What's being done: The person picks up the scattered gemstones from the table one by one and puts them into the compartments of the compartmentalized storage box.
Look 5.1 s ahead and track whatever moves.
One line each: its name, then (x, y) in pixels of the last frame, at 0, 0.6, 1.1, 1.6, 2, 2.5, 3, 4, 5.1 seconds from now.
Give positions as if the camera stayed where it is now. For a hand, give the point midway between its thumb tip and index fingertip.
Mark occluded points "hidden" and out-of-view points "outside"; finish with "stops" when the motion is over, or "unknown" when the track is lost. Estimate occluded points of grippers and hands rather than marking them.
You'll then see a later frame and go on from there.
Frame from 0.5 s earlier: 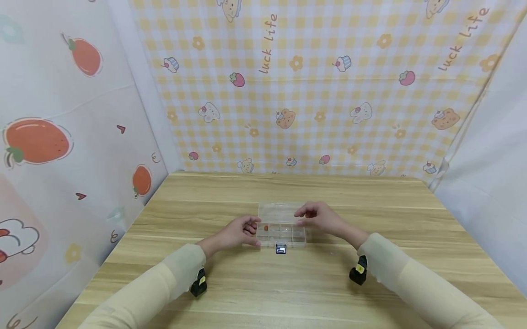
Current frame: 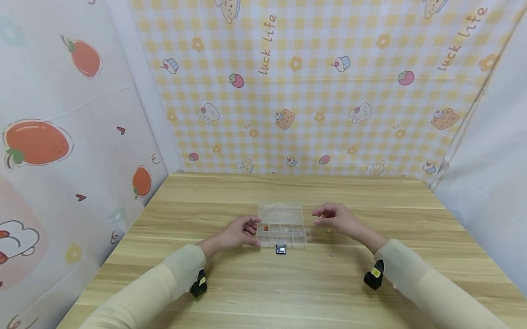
yellow gemstone: (329, 231) (329, 231) (329, 231) (329, 231) (329, 231) (328, 231) (329, 230) (327, 227) (308, 220)
right hand: (312, 220) (325, 225) (326, 228) (325, 231) (326, 233) (326, 233) (326, 233) (324, 230) (306, 224)

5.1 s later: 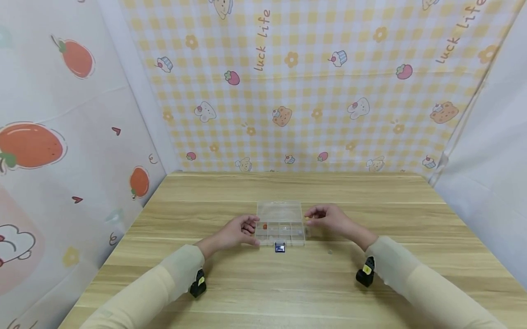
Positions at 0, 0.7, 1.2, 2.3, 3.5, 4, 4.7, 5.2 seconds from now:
yellow gemstone: (306, 218) (292, 222) (287, 227) (285, 230) (288, 238) stops
right hand: (304, 222) (290, 225) (284, 230) (282, 233) (283, 232) (290, 228) (310, 226) (320, 230)

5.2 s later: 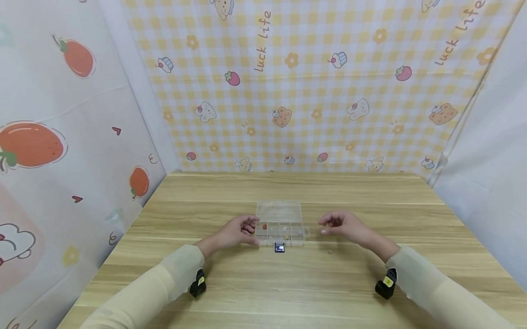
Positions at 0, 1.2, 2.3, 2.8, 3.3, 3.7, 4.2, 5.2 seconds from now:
pale translucent gemstone: (330, 251) (330, 251) (330, 251) (330, 251) (329, 252) (327, 250) (321, 240) (300, 232)
right hand: (319, 230) (327, 249) (327, 255) (327, 256) (327, 256) (327, 252) (320, 244) (298, 235)

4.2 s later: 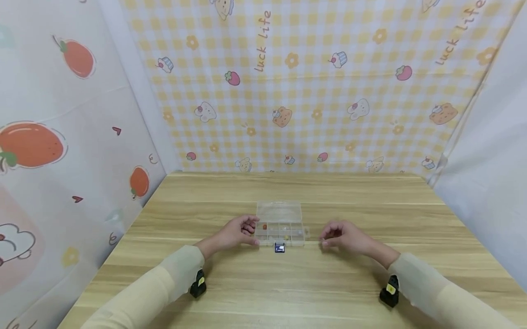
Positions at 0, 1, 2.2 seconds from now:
pale translucent gemstone: (321, 240) (300, 232) (297, 233)
right hand: (319, 244) (298, 235) (296, 235)

